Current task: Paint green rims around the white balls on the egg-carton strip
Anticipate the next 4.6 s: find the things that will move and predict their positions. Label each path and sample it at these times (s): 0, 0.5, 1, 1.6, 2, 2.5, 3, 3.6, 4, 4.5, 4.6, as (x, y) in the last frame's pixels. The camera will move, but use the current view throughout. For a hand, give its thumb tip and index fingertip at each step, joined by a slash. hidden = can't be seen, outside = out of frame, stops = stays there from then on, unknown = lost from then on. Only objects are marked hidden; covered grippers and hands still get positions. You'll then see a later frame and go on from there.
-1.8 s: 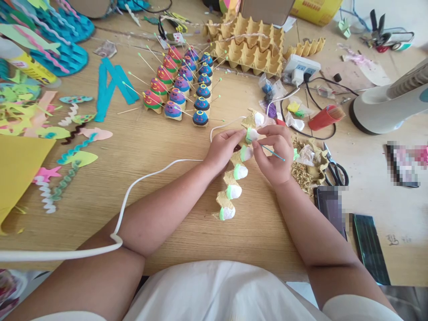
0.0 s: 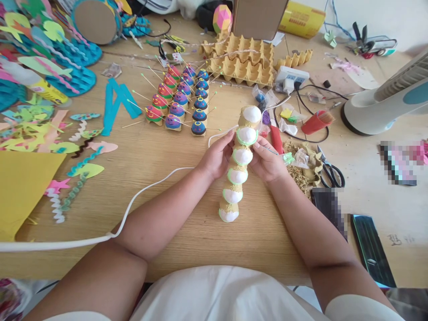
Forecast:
egg-carton strip with white balls: (239, 165) (239, 169) (238, 172) (242, 171) (246, 170) (246, 167) (249, 167) (250, 167) (250, 167) stops
left hand: (238, 123)/(243, 136) (237, 127)/(243, 139) (235, 129)/(238, 140) (236, 127)/(240, 138) (240, 130)/(244, 142) (242, 132)/(242, 142) (246, 134)/(245, 142) (252, 138)/(251, 143) (250, 137)/(249, 144) (240, 126)/(242, 144) (240, 125)/(240, 145)

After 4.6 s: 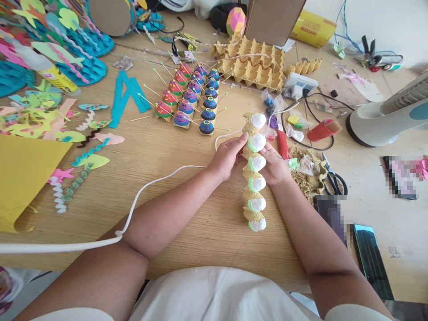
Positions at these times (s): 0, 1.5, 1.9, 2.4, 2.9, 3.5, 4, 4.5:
egg-carton strip with white balls: (255, 173) (260, 168) (258, 168) (260, 168) (263, 170) (257, 171) (246, 170) (246, 173)
left hand: (251, 128)/(249, 147) (260, 144)/(257, 144) (259, 144)/(256, 143) (261, 145)/(259, 144) (261, 145)/(257, 145) (255, 137)/(253, 145) (248, 125)/(250, 143) (251, 134)/(256, 148)
right hand: (259, 146)/(256, 144) (267, 142)/(262, 141) (267, 142)/(262, 142) (265, 141)/(261, 140) (265, 141)/(261, 141) (265, 144)/(260, 144) (262, 146)/(257, 145) (264, 136)/(258, 146)

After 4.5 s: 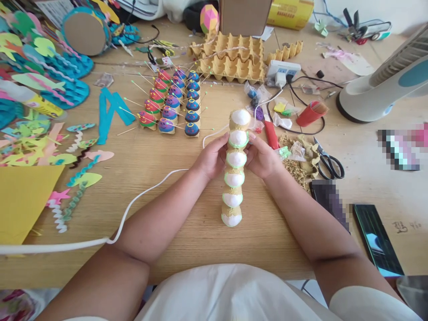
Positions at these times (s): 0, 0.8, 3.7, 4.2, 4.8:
left hand: (232, 129)/(241, 142) (234, 131)/(243, 140) (228, 127)/(232, 136) (228, 127)/(232, 136) (229, 128)/(237, 134)

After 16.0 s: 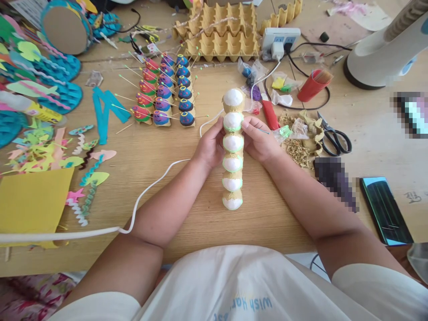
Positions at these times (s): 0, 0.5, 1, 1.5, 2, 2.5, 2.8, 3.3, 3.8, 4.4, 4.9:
thin blue craft tool: (257, 128) (258, 124) (259, 120) (260, 117) (262, 118) (257, 119) (255, 120) stops
right hand: (243, 119)/(241, 127) (250, 109)/(240, 121) (257, 100)/(257, 117) (254, 100)/(255, 113) (249, 105)/(253, 113) (246, 109)/(249, 117) (240, 113)/(247, 118) (245, 109)/(247, 122) (249, 106)/(245, 124) stops

